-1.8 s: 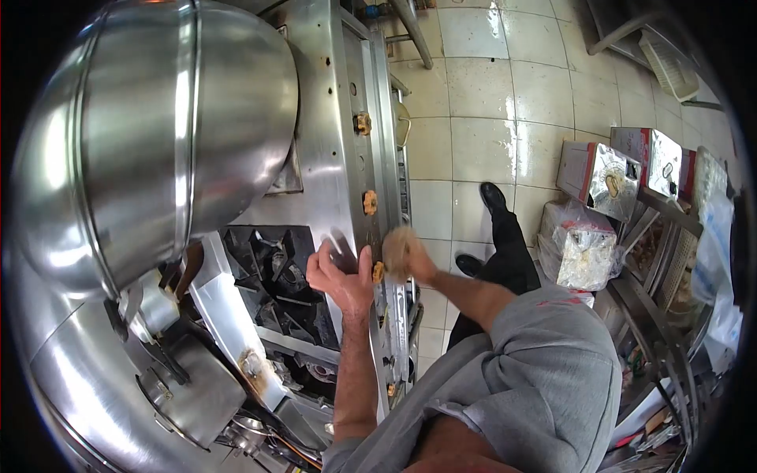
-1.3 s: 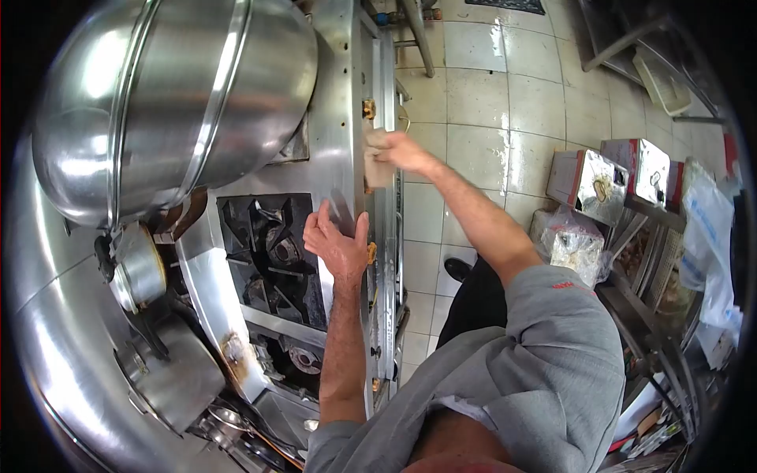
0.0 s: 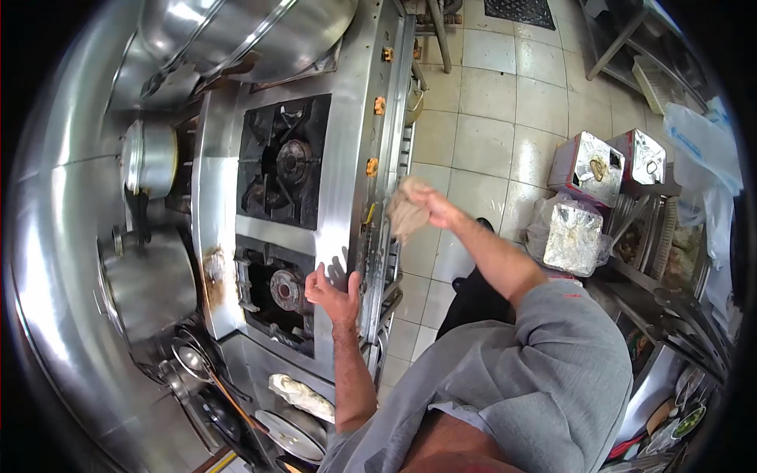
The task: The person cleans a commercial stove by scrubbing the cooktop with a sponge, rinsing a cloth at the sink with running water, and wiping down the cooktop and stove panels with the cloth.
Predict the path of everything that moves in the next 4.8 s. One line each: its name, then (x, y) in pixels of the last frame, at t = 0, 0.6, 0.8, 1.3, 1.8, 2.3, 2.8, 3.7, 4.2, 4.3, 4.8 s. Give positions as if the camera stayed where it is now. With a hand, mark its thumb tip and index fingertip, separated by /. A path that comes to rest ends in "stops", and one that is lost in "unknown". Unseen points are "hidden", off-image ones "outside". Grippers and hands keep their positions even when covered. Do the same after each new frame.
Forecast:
beige cleaning cloth: (407, 209) (391, 170) (388, 159) (388, 189) (367, 209) (379, 198) (385, 209) (389, 156) (373, 316) (378, 297) (378, 273)
left hand: (354, 275)/(317, 267) (358, 255)/(325, 234) (358, 254)/(326, 233) (359, 251)/(326, 233) (359, 249)/(325, 232) (358, 249)/(325, 230) (359, 246)/(325, 227) (363, 322)/(336, 306) (363, 329)/(338, 313) (362, 338)/(337, 324) (358, 346)/(334, 334)
right hand: (410, 191)/(403, 189) (394, 169)/(394, 159) (392, 172)/(387, 165) (384, 211)/(380, 202) (371, 205)/(368, 205) (384, 191)/(378, 192) (378, 232)/(377, 226) (385, 171)/(381, 159) (371, 335)/(365, 326) (377, 310)/(374, 302) (376, 296)/(370, 289)

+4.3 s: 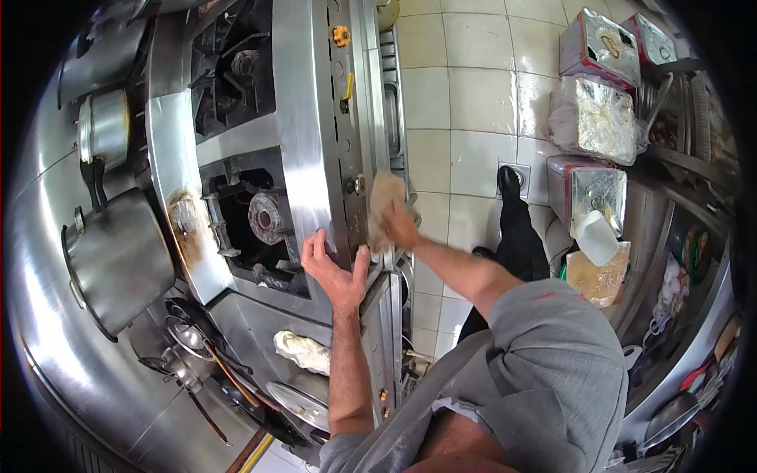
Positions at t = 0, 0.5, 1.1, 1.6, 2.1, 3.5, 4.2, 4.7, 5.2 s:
beige cleaning cloth: (386, 205) (379, 170) (362, 142) (386, 239) (368, 82) (273, 18) (262, 309) (278, 325) (264, 70)
left hand: (364, 250)/(321, 232) (361, 264)/(321, 250) (359, 263)/(320, 250) (359, 263)/(320, 250) (354, 262)/(316, 249) (352, 363)/(338, 367) (320, 359)/(308, 361) (305, 357)/(294, 358) (297, 340)/(287, 347)
right hand: (388, 222)/(381, 213) (382, 202)/(372, 193) (377, 160)/(370, 161) (387, 255)/(379, 251) (367, 114)/(359, 99) (276, 27)/(272, 19) (270, 319)/(261, 322) (298, 337)/(290, 338) (282, 52)/(270, 56)

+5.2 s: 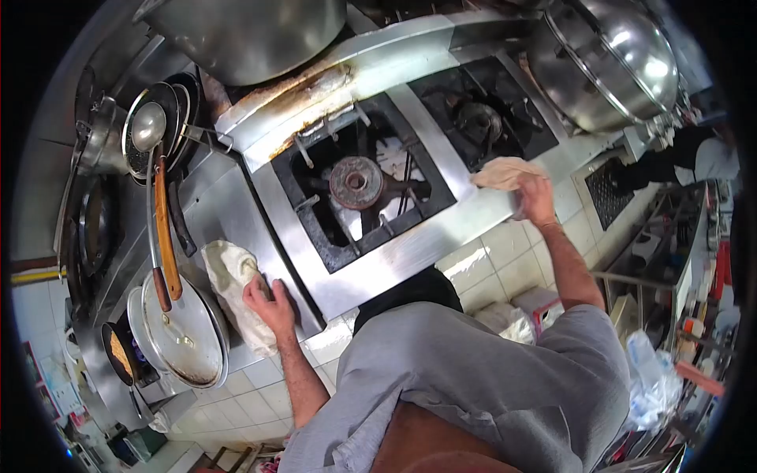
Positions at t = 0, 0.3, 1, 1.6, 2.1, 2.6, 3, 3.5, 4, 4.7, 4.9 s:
beige cleaning cloth: (506, 174) (484, 134) (459, 190) (465, 234) (604, 144) (594, 148) (474, 50) (519, 73) (536, 181) (620, 131) (619, 126)
left hand: (276, 284)/(256, 277) (286, 284)/(266, 284) (307, 312)/(288, 310) (326, 295)/(302, 293) (391, 248)/(365, 258) (408, 224)/(386, 233) (410, 223)/(388, 232) (415, 220)/(391, 227) (437, 200)/(413, 199) (519, 249)/(503, 250) (497, 271)/(482, 273)
right hand: (523, 190)/(519, 180) (481, 118)/(480, 113) (462, 200)/(457, 181) (472, 254)/(461, 239) (612, 146)/(612, 131) (601, 154)/(592, 136) (480, 56)/(472, 49) (524, 86)/(524, 82) (542, 195)/(530, 184) (615, 137)/(616, 124) (617, 118)/(618, 110)

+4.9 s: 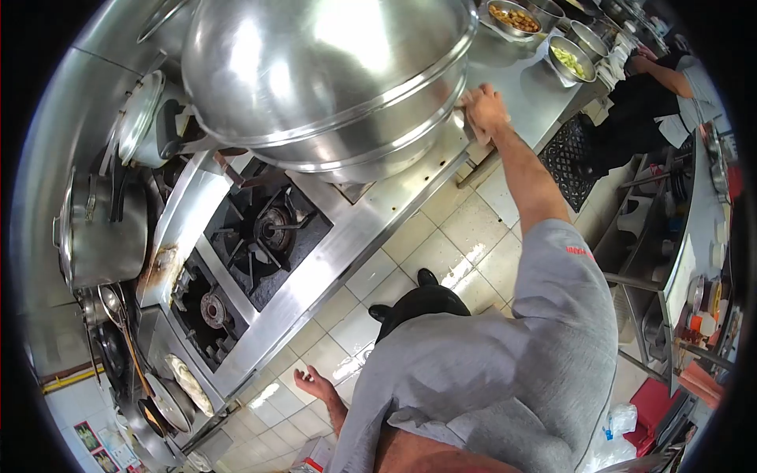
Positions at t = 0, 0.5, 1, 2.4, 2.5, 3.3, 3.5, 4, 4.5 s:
beige cleaning cloth: (477, 115) (397, 196) (474, 158) (220, 411) (208, 401) (196, 376) (215, 400) (208, 458) (187, 439)
left hand: (309, 367)/(296, 369) (325, 379)/(313, 383) (335, 414)/(318, 416) (305, 440)/(300, 442) (293, 433)/(288, 434) (298, 440)/(300, 441) (288, 446)/(290, 446) (265, 467)/(267, 467) outside
right hand: (465, 106)/(468, 90) (405, 215)/(408, 199) (468, 160)/(462, 161) (224, 413)/(219, 406) (217, 405)/(209, 399) (198, 385)/(190, 378) (221, 407)/(214, 403) (205, 455)/(201, 455) (192, 443)/(186, 442)

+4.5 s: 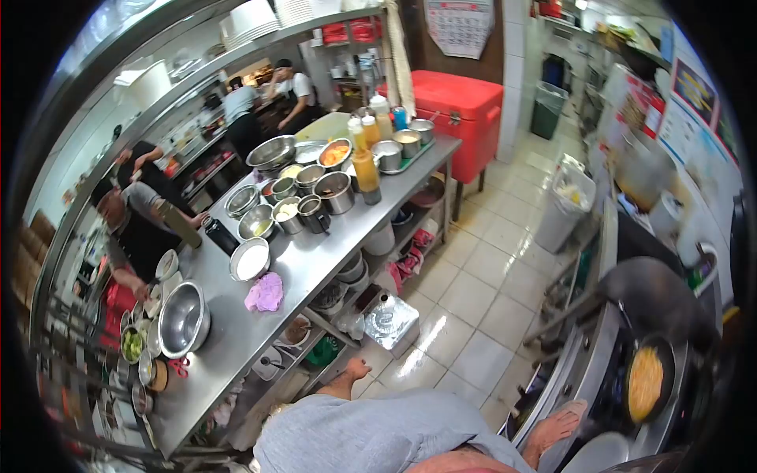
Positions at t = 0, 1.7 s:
beige cleaning cloth: (565, 426) (559, 455)
left hand: (375, 368)/(367, 362) (515, 280)/(516, 278)
right hand: (558, 415)/(573, 410) (556, 450)/(558, 464)

